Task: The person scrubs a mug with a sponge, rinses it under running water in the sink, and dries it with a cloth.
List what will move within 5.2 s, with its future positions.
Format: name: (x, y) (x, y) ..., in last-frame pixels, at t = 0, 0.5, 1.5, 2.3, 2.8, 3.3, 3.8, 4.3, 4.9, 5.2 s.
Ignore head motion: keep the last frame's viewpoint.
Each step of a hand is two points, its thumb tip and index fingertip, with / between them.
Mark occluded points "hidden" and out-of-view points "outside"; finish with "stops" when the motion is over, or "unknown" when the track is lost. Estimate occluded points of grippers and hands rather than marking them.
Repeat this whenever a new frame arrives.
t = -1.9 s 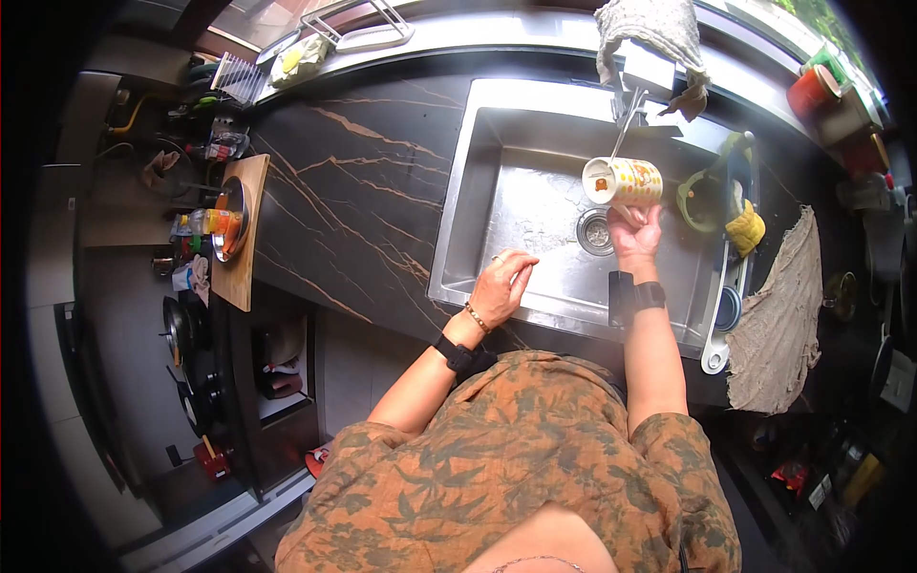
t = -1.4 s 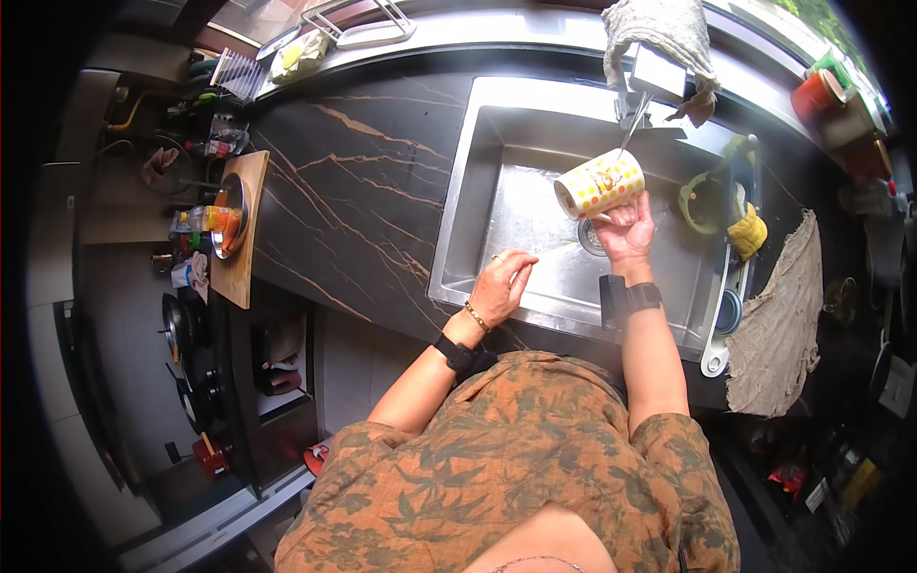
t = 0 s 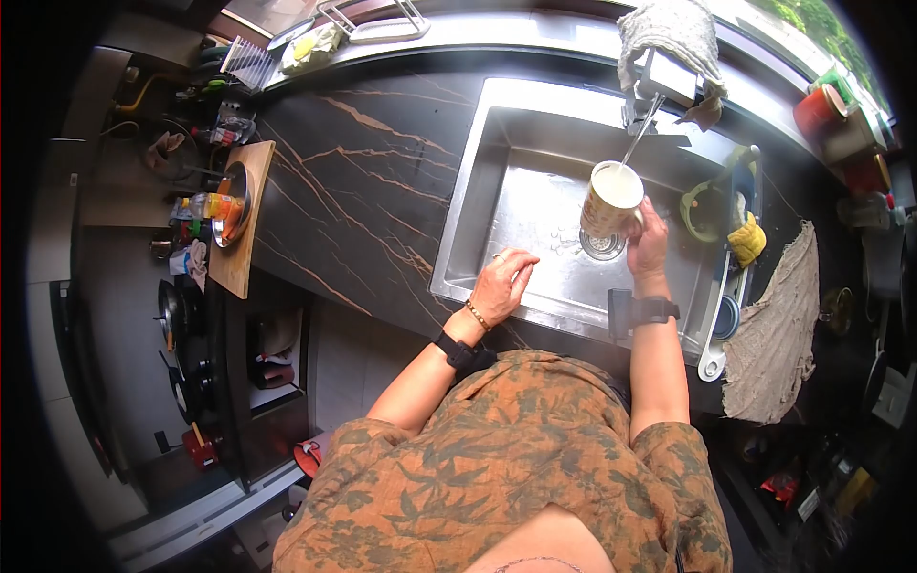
white mug with yellow and orange dots: (610, 199) (613, 203) (608, 204) (610, 202) (594, 220) (595, 203) (591, 199) (592, 196) (533, 219) (602, 236)
left hand: (530, 268)/(535, 260) (531, 267)/(536, 260) (531, 269)/(536, 263) (531, 263)/(537, 256) (533, 271)/(538, 265) (533, 273)/(537, 267) (532, 272)/(538, 266) (525, 271)/(529, 265) (510, 270)/(514, 262) (512, 271)/(518, 264)
right hand: (647, 198)/(636, 211) (647, 201)/(632, 212) (633, 206)/(617, 218) (647, 182)/(643, 199) (609, 226)/(604, 240) (608, 221)/(600, 233) (607, 217)/(598, 227) (602, 215)/(593, 226) (501, 229)/(519, 234) (574, 234)/(588, 241)

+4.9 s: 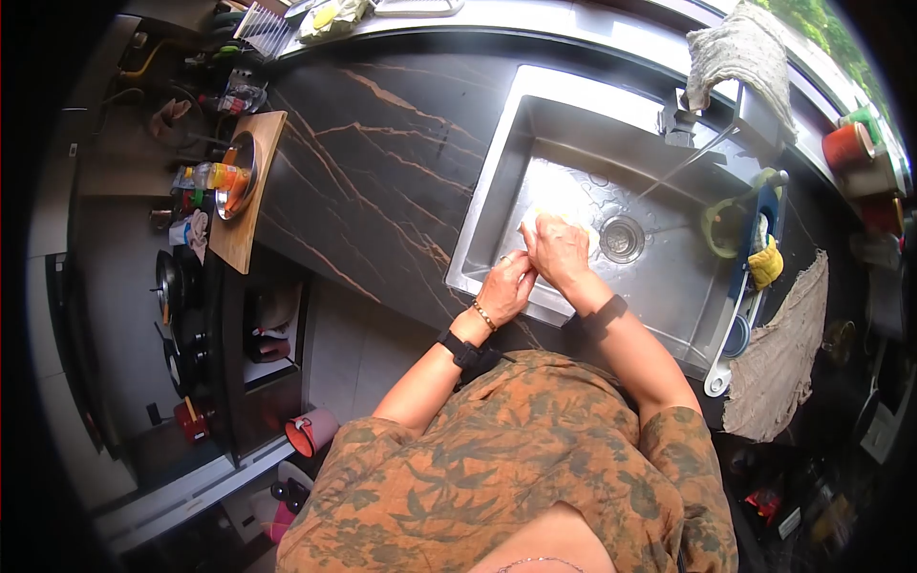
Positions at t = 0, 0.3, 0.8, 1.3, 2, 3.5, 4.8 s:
white mug with yellow and orange dots: (562, 219) (626, 242) (631, 204) (645, 183) (662, 260) (615, 182) (632, 206)
left hand: (533, 270)/(539, 263) (536, 272)/(542, 265) (545, 277)/(550, 271) (546, 277)/(550, 272) (542, 278)/(547, 272) (551, 282)/(556, 275) (549, 283)/(555, 277)
right hand: (528, 227)/(545, 233) (599, 237)/(612, 246) (641, 225)/(632, 233) (662, 215)/(647, 222) (622, 261)/(635, 261) (666, 168)/(657, 178) (665, 208)/(654, 223)

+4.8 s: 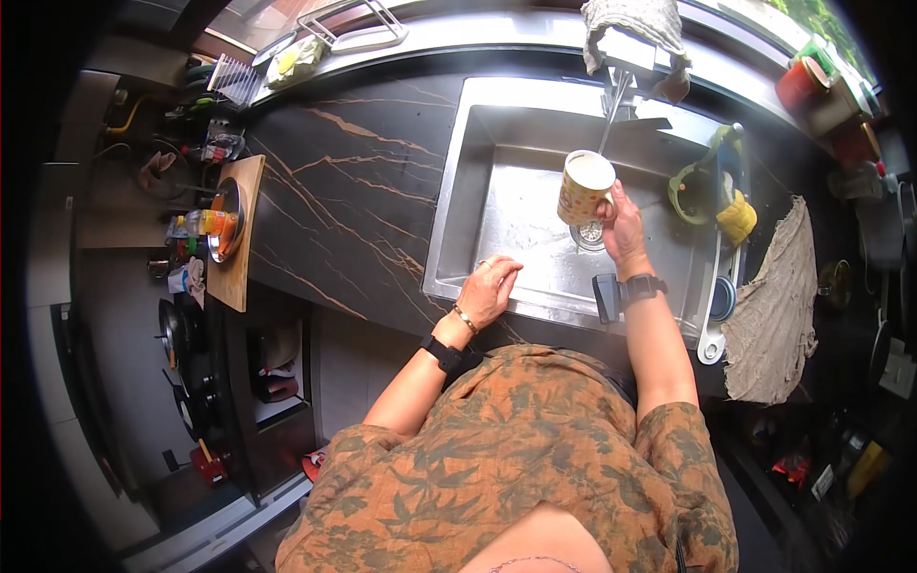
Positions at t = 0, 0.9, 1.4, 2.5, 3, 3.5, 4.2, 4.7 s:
white mug with yellow and orange dots: (585, 188) (611, 199) (614, 207) (579, 169) (589, 176) (568, 155) (603, 195) (583, 155)
right hand: (617, 183)/(608, 199) (656, 201)/(650, 214) (659, 211)/(653, 222) (595, 182)/(588, 199) (607, 184)/(600, 201) (573, 155)/(571, 157) (621, 168)/(617, 190) (598, 168)/(589, 175)

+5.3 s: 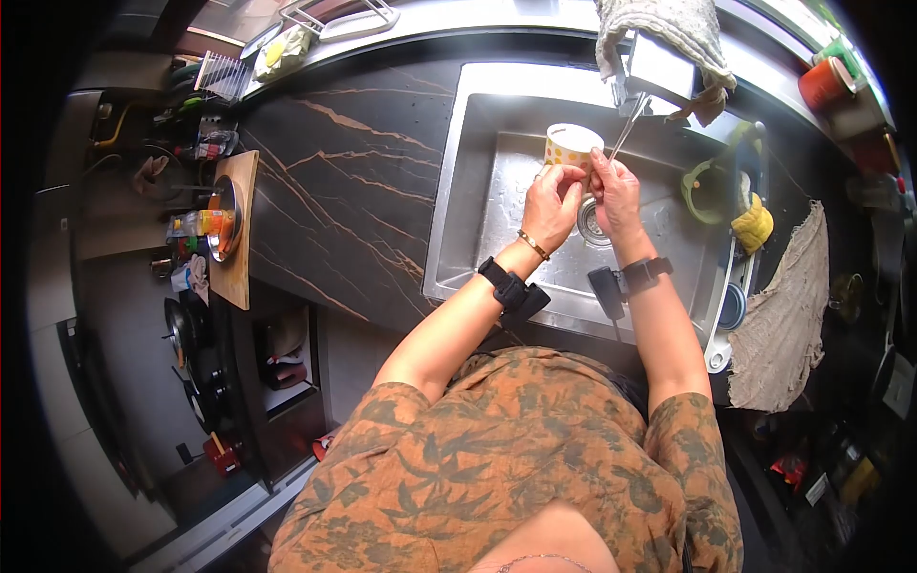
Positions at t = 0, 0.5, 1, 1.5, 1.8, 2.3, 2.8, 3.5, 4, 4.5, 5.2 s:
white mug with yellow and orange dots: (570, 153) (602, 161) (624, 223) (602, 207) (590, 189) (615, 184) (599, 179) (572, 193) (580, 215) (555, 247) (573, 263)
left hand: (578, 185)/(579, 177) (568, 212)/(570, 203) (515, 226)/(516, 219) (533, 238)/(535, 232) (558, 221)/(554, 206) (622, 240)/(605, 161) (621, 190)/(606, 168) (582, 185)/(584, 182) (586, 202)/(594, 210) (550, 214)/(577, 231) (519, 255)/(564, 273)
right hand: (597, 153)/(600, 176) (625, 164)/(627, 177) (595, 230)/(611, 230) (605, 215)/(620, 219) (612, 195)/(609, 208) (657, 178)/(660, 198) (645, 156)/(637, 168) (606, 152)/(611, 137) (650, 145)/(671, 126) (628, 170)/(631, 140) (597, 293)/(609, 294)

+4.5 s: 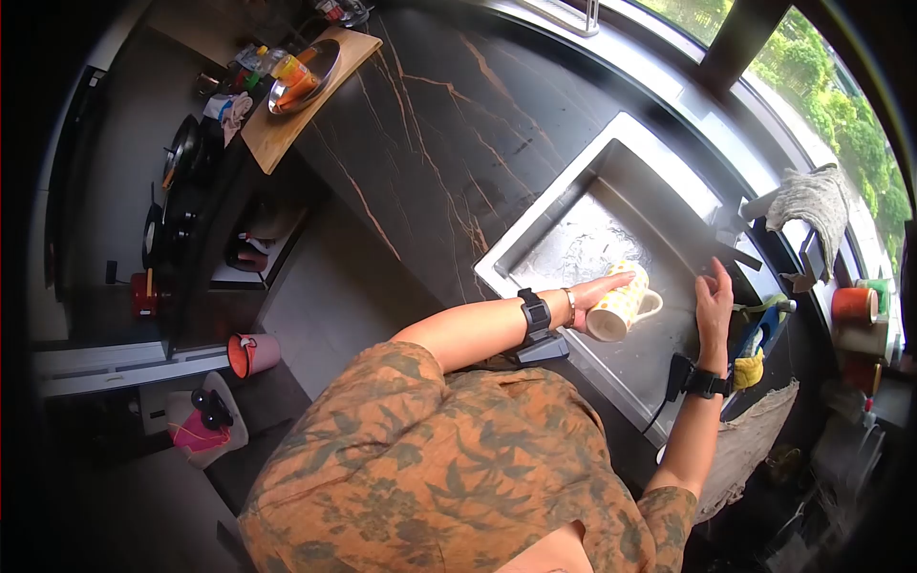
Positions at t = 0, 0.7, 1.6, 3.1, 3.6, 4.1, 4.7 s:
white mug with yellow and orange dots: (619, 301) (644, 323) (626, 248) (486, 176) (380, 158) (393, 152) (357, 132)
pale pink cloth: (235, 113) (235, 113) (235, 113) (235, 113) (235, 115) (194, 107) (281, 117)
left hand: (634, 274)/(641, 299) (602, 291)/(617, 325) (303, 322)/(301, 318) (234, 152)/(231, 156) (234, 129)/(231, 135) (189, 105)/(193, 106) (266, 114)/(274, 112)
right hand: (699, 279)/(713, 259) (649, 355)/(653, 361) (624, 268)/(616, 276) (481, 189)/(480, 202) (366, 172)/(376, 183) (375, 174)/(391, 176) (342, 154)/(346, 174)

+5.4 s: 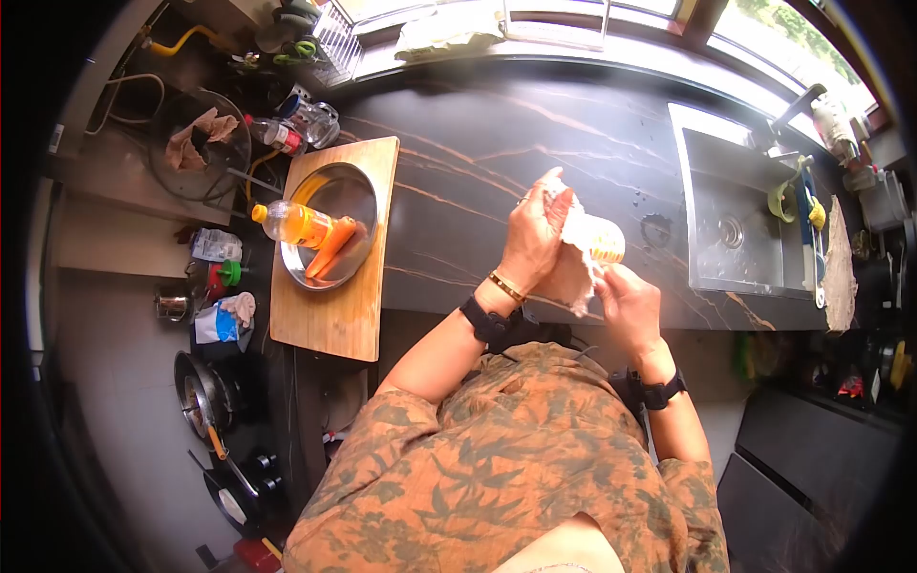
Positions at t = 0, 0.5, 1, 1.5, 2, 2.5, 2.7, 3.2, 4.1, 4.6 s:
white mug with yellow and orange dots: (598, 242) (578, 214) (606, 164) (613, 193) (522, 228) (498, 197) (474, 195) (450, 183) (493, 165) (491, 169)
pale pink cloth: (570, 258) (578, 219) (560, 222) (544, 192) (558, 170) (558, 170) (558, 181) (574, 162) (614, 198) (490, 243)
left hand: (572, 193)/(557, 173) (586, 193)/(568, 143) (528, 180)/(545, 160) (528, 175)/(527, 164) (454, 189)/(566, 189) (443, 180)/(496, 169) (419, 182)/(476, 166) (416, 171)/(431, 152) (480, 148)/(470, 128) (476, 156)/(477, 131)
right hand: (593, 280)/(603, 281) (590, 248)/(587, 237) (622, 211)/(614, 226) (651, 215)/(645, 243) (562, 243)/(553, 263) (571, 206)/(557, 211) (567, 180)/(589, 163) (627, 154)/(607, 141) (639, 211)/(634, 197) (535, 230)/(513, 186)

